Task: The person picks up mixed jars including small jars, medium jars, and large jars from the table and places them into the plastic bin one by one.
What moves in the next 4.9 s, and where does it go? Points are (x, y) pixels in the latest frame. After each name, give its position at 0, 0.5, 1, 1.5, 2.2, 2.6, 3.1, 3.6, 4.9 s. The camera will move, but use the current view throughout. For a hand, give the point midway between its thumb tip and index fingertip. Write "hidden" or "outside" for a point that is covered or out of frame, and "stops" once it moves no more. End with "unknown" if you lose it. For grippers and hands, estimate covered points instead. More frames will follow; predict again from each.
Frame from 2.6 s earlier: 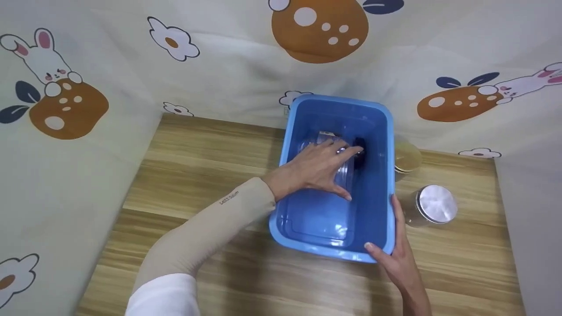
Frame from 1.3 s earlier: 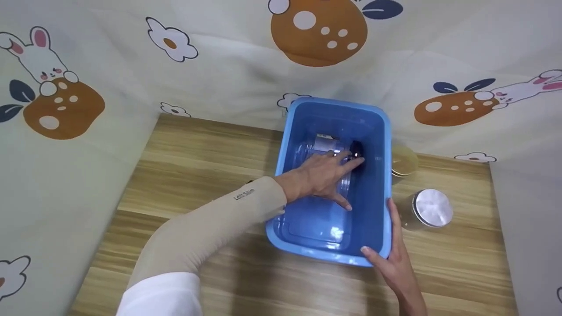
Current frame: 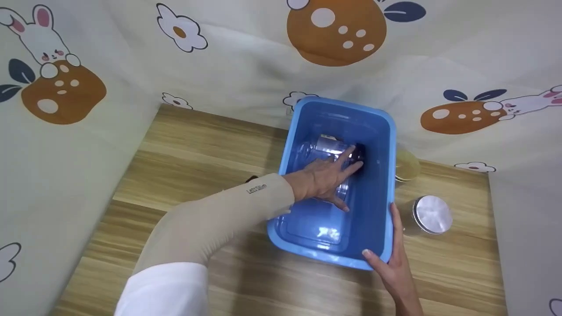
clear jar with blue and white label: (327, 187) (325, 189) (323, 191) (323, 192) (323, 194) (323, 195) (318, 220) stops
left hand: (352, 190) (350, 196) (349, 199) (350, 199) (352, 196) (353, 194) (354, 195) (355, 194) (342, 175)
right hand: (375, 228) (375, 228) (376, 229) (375, 228) (376, 229) (376, 229) (379, 230) (381, 226) (390, 228)

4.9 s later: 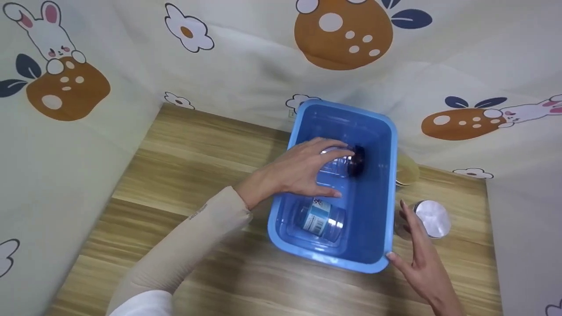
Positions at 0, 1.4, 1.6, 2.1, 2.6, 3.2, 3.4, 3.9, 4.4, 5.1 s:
left hand: (344, 177) (312, 165) (309, 167) (305, 168) (301, 169) (297, 169) stops
right hand: (390, 231) (413, 223) (412, 219) (411, 217) (412, 215) (419, 214) (419, 214) (423, 215) stops

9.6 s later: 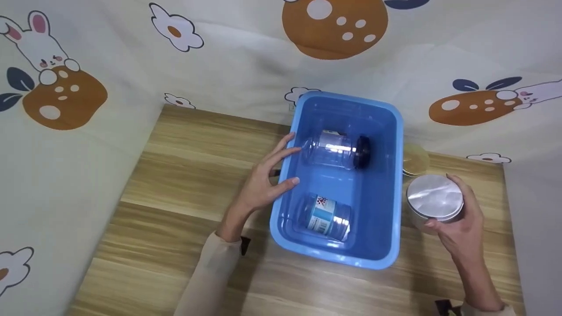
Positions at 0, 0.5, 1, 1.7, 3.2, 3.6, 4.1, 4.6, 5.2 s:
clear jar with silver lid: (434, 202) (432, 199) (431, 197) (419, 188) (379, 177) (360, 179) (348, 180) (341, 183) (340, 182)
right hand: (429, 200) (426, 199) (425, 198) (411, 189) (371, 176) (344, 179) (330, 180) (320, 181) (318, 177)

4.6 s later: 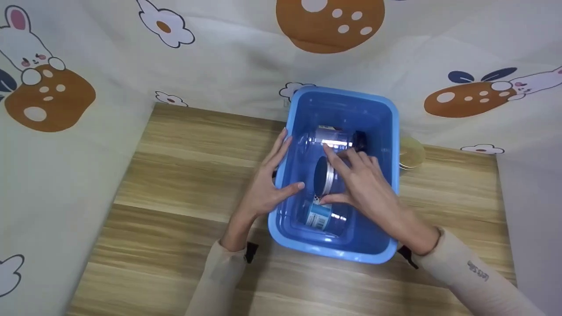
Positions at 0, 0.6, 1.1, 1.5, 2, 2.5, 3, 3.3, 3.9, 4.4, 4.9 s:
right hand: (317, 177) (315, 173) (314, 176) (315, 176) (316, 178) (316, 178) (321, 173) (321, 172) (334, 167) (342, 163) (366, 155)

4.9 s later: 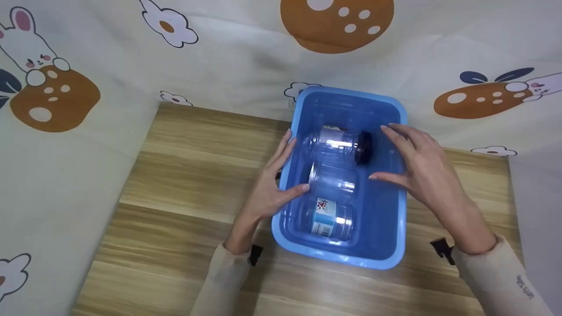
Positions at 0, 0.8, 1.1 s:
right hand: (372, 157) (395, 156) (399, 154)

